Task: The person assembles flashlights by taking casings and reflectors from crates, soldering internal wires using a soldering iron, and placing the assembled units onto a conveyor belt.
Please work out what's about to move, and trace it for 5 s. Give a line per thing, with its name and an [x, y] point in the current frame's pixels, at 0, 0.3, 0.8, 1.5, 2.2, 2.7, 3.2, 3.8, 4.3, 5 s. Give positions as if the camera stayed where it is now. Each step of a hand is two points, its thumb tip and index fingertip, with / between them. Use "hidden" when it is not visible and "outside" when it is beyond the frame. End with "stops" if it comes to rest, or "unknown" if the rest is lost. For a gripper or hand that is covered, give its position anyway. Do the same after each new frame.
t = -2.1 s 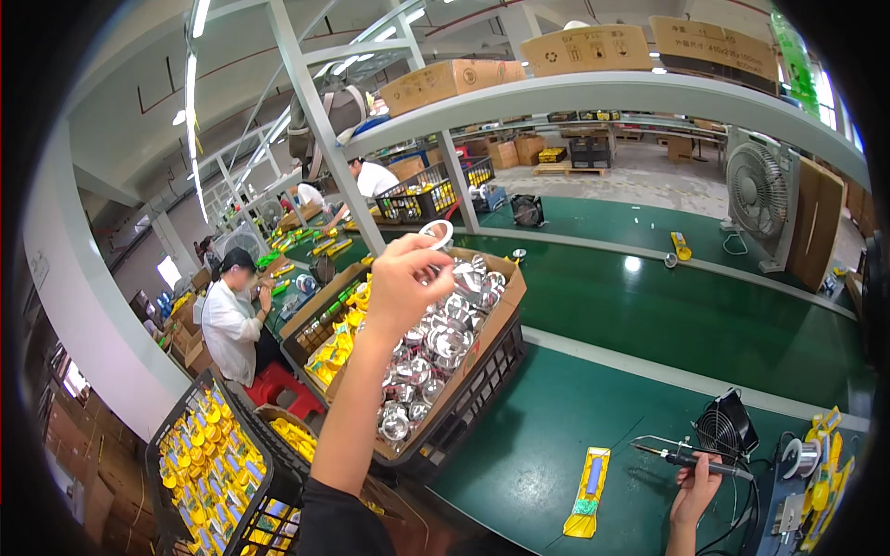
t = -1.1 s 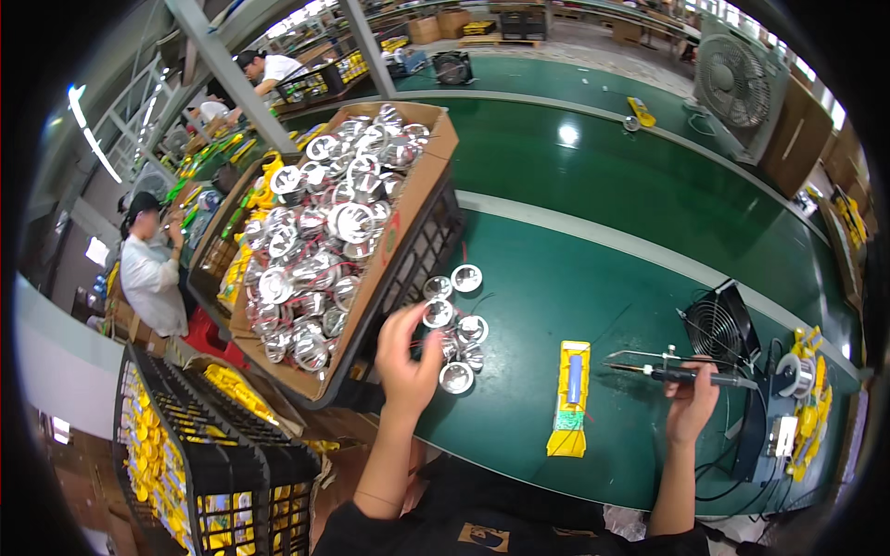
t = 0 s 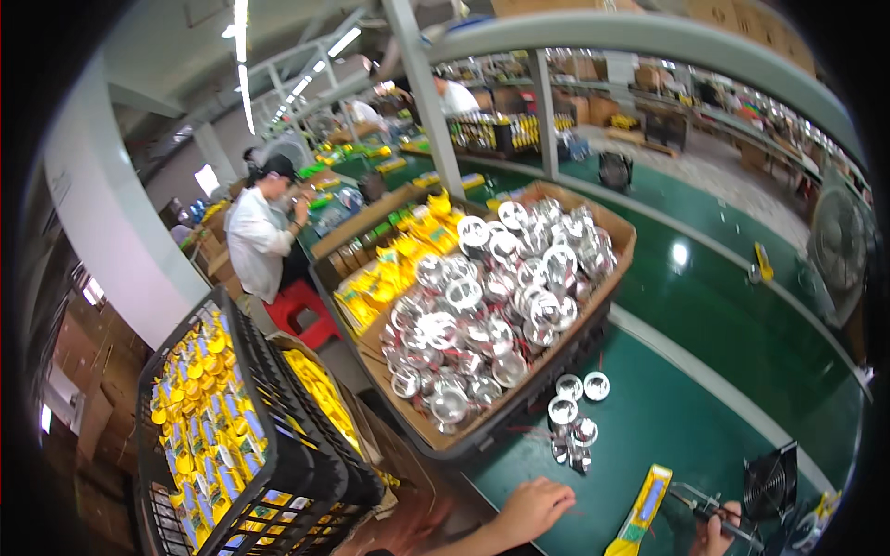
soldering iron: [716, 518] [724, 506] [739, 515] [701, 531] [686, 508] [679, 514] [675, 513] [672, 514] [694, 529] outside
yellow flashlight casing with battery: [644, 510] [644, 510] [644, 510] [644, 510] [644, 510] [644, 510] [644, 510] [644, 510] [644, 510] [622, 496]
left hand: [571, 502]/[569, 496] [584, 520]/[578, 515] [606, 535]/[595, 529] [563, 509]/[572, 500] [585, 526]/[580, 525] [582, 528]/[578, 526] unknown
right hand: [720, 513]/[721, 509] [723, 510]/[709, 513] [731, 513]/[736, 503] [704, 536]/[704, 523] [681, 506]/[690, 499] [670, 516]/[682, 509] [668, 517]/[679, 508] [668, 516]/[679, 509] [695, 531]/[708, 524] outside

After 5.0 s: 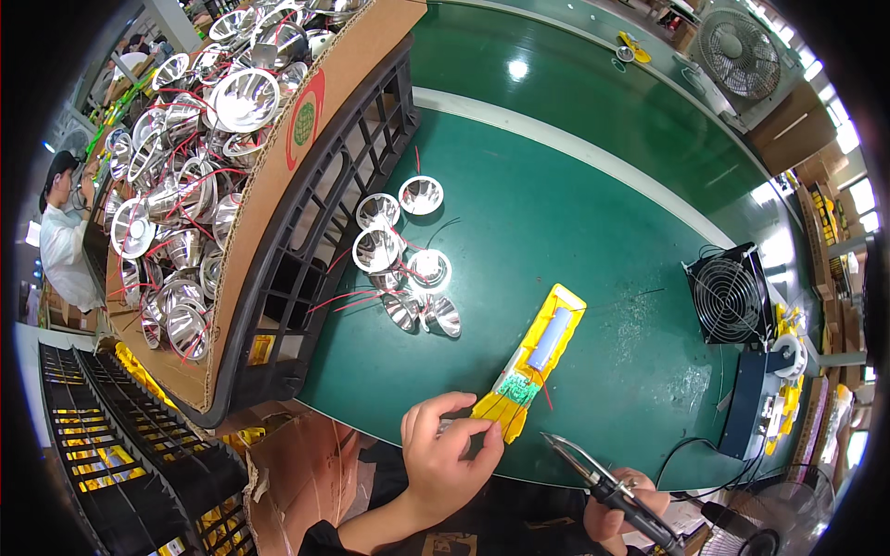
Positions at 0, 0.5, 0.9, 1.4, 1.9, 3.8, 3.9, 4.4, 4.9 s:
soldering iron: [623, 500] [601, 483] [602, 478] [603, 477] [604, 475] [602, 474] [603, 474] [622, 491] [620, 500]
right hand: [605, 522]/[632, 493] [572, 492]/[610, 473] [570, 484]/[609, 467] [573, 482]/[610, 468] [575, 485]/[614, 467] [572, 481]/[612, 465] [573, 481]/[613, 464] [591, 512]/[634, 485] [597, 513]/[628, 491]

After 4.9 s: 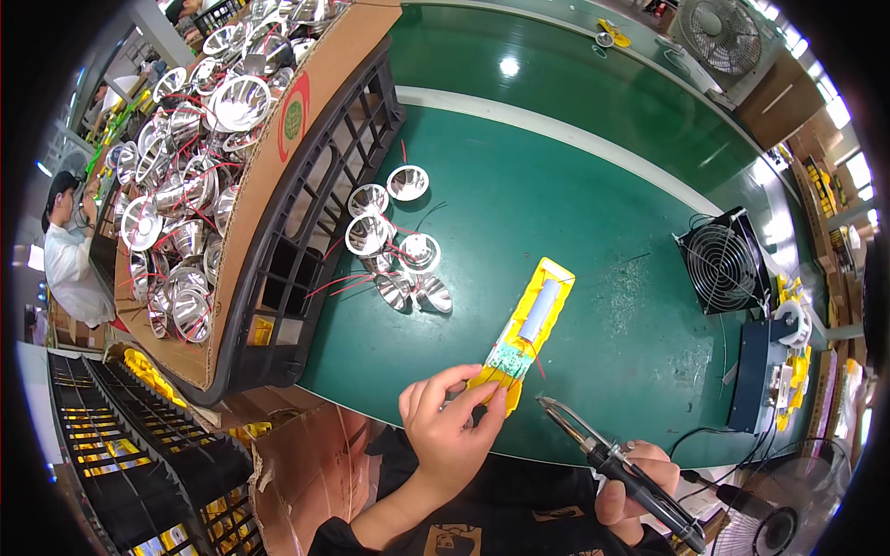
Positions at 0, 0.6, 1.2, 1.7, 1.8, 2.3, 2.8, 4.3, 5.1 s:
soldering iron: [623, 473] [628, 489] [662, 465] [645, 366] [641, 350] hidden hidden [710, 387] [704, 374]
yellow flashlight casing with battery: [527, 331] [530, 339] [573, 282] [512, 35] [508, 31] [467, 24] stops
left hand: [493, 396]/[491, 389] [486, 392]/[481, 392] [534, 323]/[508, 283] [504, 65]/[484, 55] [506, 60]/[485, 47] outside/[165, 541] [146, 495]/[157, 512] [559, 361]/[590, 361] [427, 225]/[423, 219]
right hand: [599, 487]/[631, 463] [599, 496]/[624, 478] [645, 467]/[662, 452] [666, 414]/[671, 406] [671, 404]/[677, 397] [662, 337]/[669, 328] [628, 321]/[640, 313] [716, 406]/[717, 407] [715, 406]/[723, 397]

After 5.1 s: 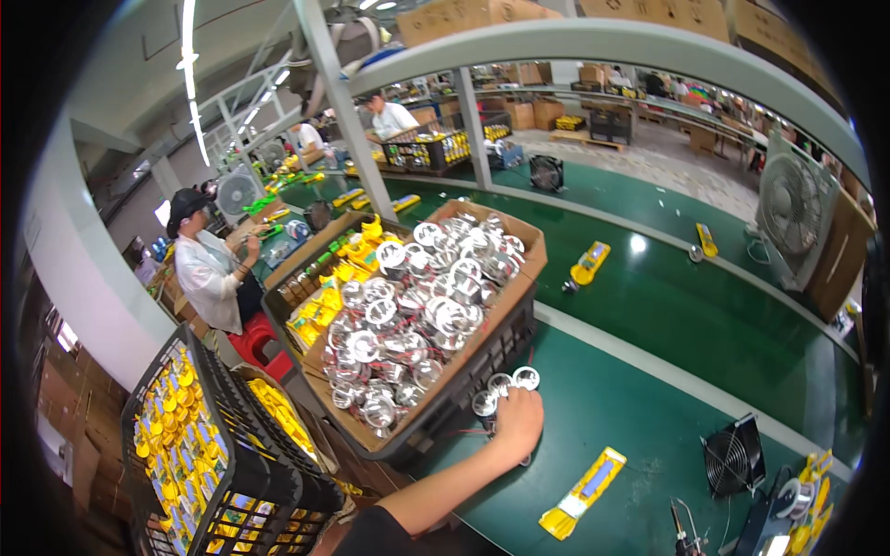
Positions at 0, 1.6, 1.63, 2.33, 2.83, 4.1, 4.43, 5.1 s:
soldering iron: [683, 537] [635, 550] [634, 550] [632, 552] stops
left hand: [530, 408]/[529, 404] [554, 518]/[550, 517] stops
right hand: outside/[696, 555] [622, 549]/[640, 546] [622, 549]/[640, 547] [616, 553]/[636, 550] stops

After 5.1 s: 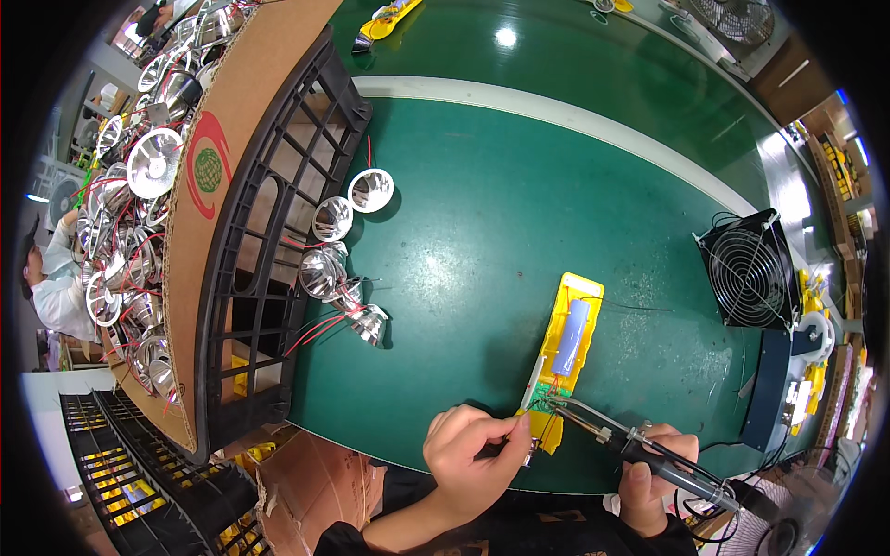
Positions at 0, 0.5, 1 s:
soldering iron: [651, 456] [658, 456] [674, 463]
right hand: [632, 471]/[653, 444] [647, 471]/[664, 444] [667, 478]/[681, 451]

